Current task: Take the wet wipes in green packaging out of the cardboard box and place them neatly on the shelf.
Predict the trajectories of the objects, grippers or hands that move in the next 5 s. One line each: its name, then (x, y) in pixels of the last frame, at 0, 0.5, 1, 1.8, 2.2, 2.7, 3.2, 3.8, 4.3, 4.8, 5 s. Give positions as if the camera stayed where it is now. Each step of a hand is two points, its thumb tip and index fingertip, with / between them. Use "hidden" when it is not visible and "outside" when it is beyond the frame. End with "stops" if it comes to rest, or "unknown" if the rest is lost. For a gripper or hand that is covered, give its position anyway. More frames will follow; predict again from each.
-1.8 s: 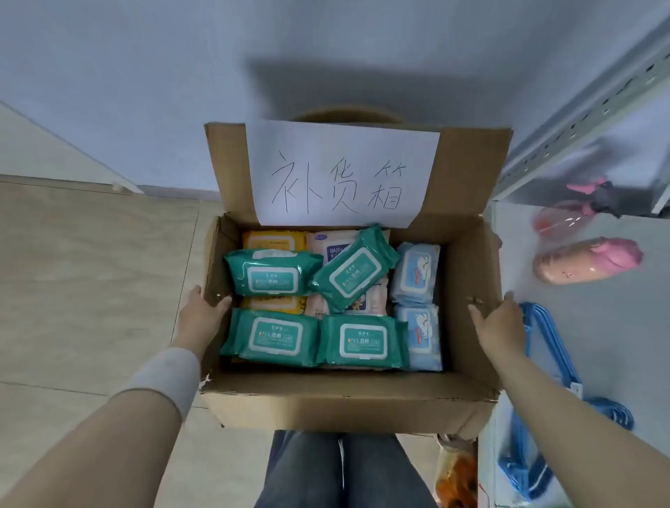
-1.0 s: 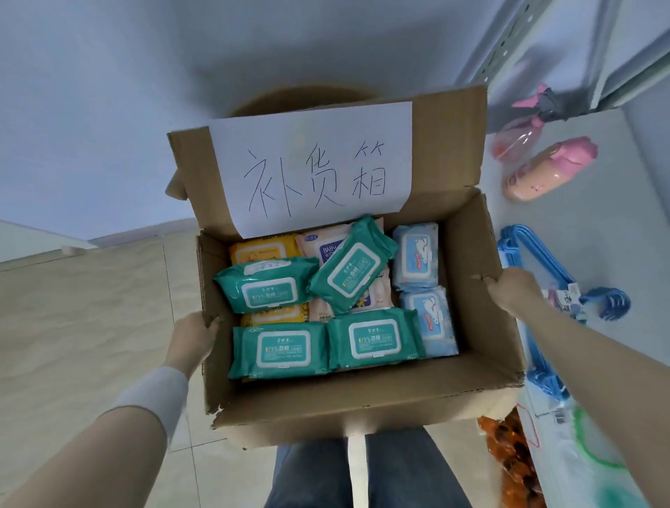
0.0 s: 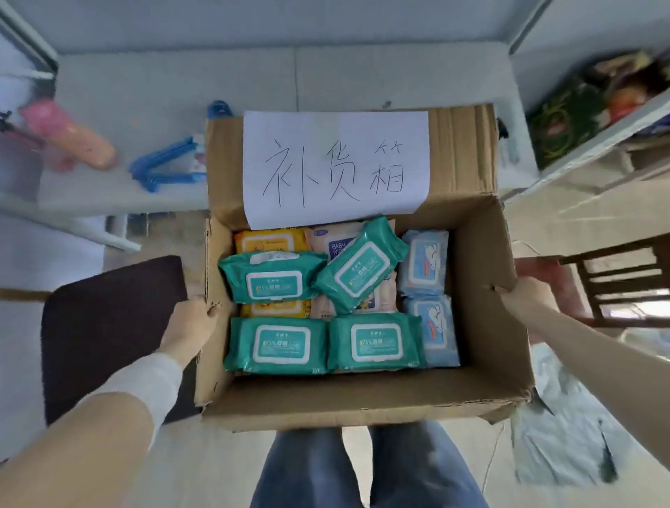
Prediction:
cardboard box with paper sign: (358, 299) (526, 315) (635, 324) (599, 309) (590, 305) (587, 305) (581, 305) (580, 311) stops
green wet wipes pack: (361, 267) (361, 267) (361, 267) (361, 267) (361, 267) (361, 267) (361, 267) (550, 310) (561, 325) (609, 277) outside
green wet wipes pack: (376, 341) (376, 341) (376, 341) (376, 341) (376, 341) (376, 341) (376, 341) (432, 329) (443, 330) (495, 344) (567, 351)
left hand: (217, 305)/(209, 319) (412, 238)/(399, 246) (569, 194)/(551, 192) (566, 208)/(555, 204) (559, 209)/(549, 205) (560, 211)/(549, 206) (552, 211)/(539, 206) (582, 298)/(607, 283) (591, 303)/(607, 299) (641, 271)/(646, 255) outside
right hand: (495, 286)/(509, 296) (659, 399)/(654, 418) outside (640, 403)/(630, 412) (627, 395)/(620, 403) (615, 400)/(606, 413) (605, 401)/(595, 415) (540, 317)/(549, 344) (549, 325)/(539, 334) (597, 336)/(589, 344) outside

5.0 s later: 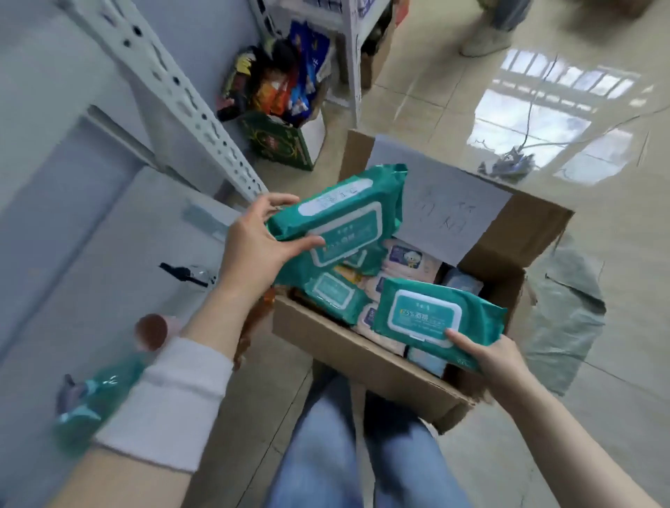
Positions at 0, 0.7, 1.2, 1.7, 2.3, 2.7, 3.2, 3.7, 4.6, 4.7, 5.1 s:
green wet wipes pack: (340, 223) outside outside outside outside outside stops
green wet wipes pack: (438, 320) outside outside outside outside outside stops
green wet wipes pack: (361, 259) (361, 259) (361, 259) (361, 259) (361, 259) (361, 259) (361, 259) (361, 259) (353, 254) (354, 252) (348, 250)
green wet wipes pack: (335, 292) (335, 292) (335, 292) (335, 292) (335, 292) (335, 292) (335, 292) (335, 292) (330, 290) (331, 289) (351, 291)
right hand: (444, 329)/(452, 323) outside outside outside outside outside outside (406, 274)/(417, 242) (337, 302)/(356, 312) (337, 301)/(348, 310) (353, 304)/(361, 300)

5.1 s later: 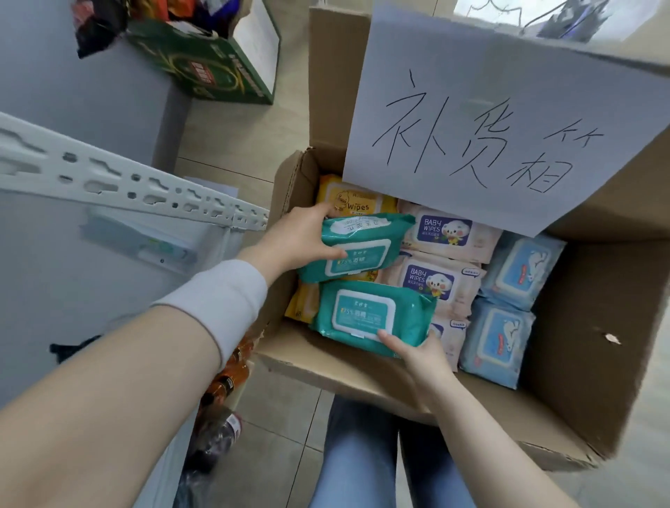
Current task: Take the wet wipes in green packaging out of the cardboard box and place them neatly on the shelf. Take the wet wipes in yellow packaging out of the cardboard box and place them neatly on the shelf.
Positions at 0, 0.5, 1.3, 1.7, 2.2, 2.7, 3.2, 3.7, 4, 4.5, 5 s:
green wet wipes pack: (372, 316) outside hidden hidden hidden hidden hidden hidden hidden hidden hidden

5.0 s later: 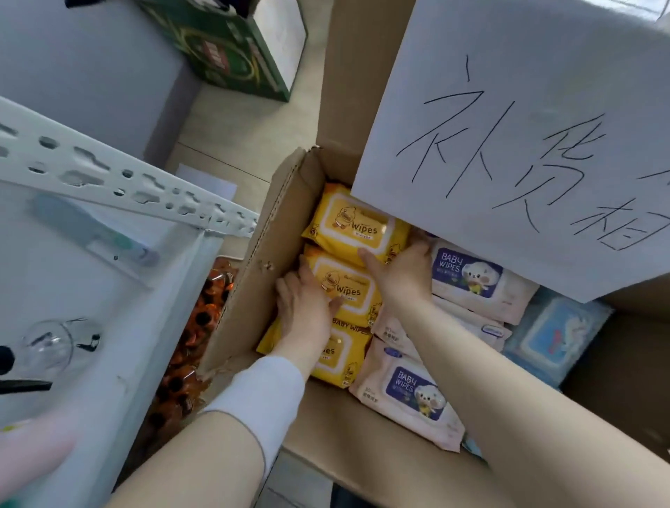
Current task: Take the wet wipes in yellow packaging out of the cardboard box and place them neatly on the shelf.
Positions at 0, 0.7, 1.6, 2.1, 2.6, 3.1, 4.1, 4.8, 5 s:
yellow baby wipes pack: (341, 287) (317, 324) hidden hidden hidden hidden hidden hidden hidden
yellow baby wipes pack: (358, 225) (410, 284) hidden hidden hidden hidden hidden hidden hidden
left hand: (340, 291)/(295, 254) (326, 319)/(290, 300) unknown
right hand: (361, 246)/(421, 235) (406, 295)/(409, 294) unknown

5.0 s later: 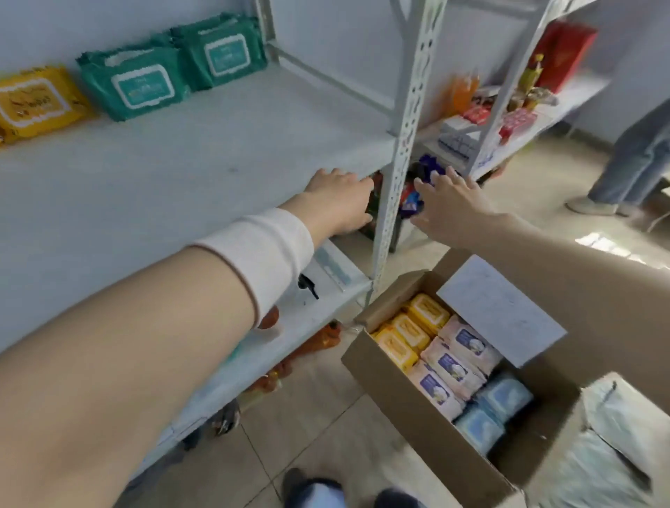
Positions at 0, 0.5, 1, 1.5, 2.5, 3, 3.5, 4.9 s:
yellow baby wipes pack: (428, 312) (428, 312) (433, 312) (435, 316) (414, 287) (22, 285) outside outside
yellow baby wipes pack: (395, 349) (395, 349) (395, 349) (397, 348) (453, 349) (227, 330) outside outside
left hand: (373, 213)/(367, 185) (438, 311)/(431, 295) (428, 316)/(419, 298) (438, 316)/(418, 299) (390, 271)/(389, 272) outside/(6, 261) outside outside
right hand: (410, 215)/(415, 176) (486, 348)/(493, 328) (402, 377)/(417, 360) (400, 365)/(412, 354) (467, 353)/(460, 354) (290, 343)/(294, 313) (3, 193)/(67, 176) (60, 129)/(67, 90)

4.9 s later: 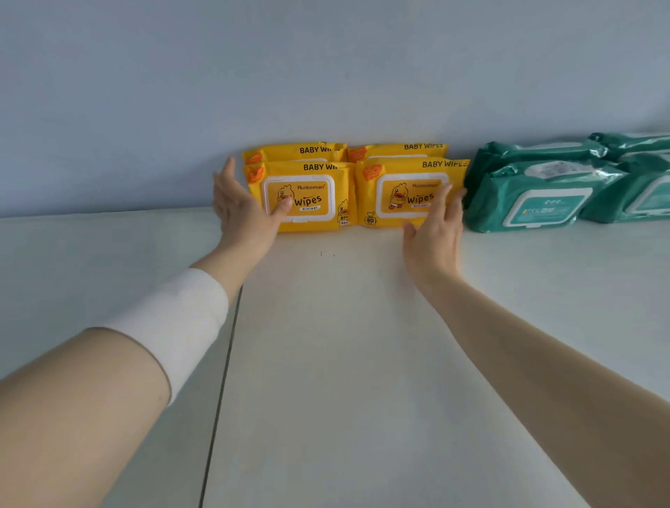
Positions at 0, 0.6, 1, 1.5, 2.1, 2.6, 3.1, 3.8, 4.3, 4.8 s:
left hand: (287, 199)/(230, 158) outside outside outside outside outside outside outside unknown
right hand: (411, 220)/(449, 179) outside unknown

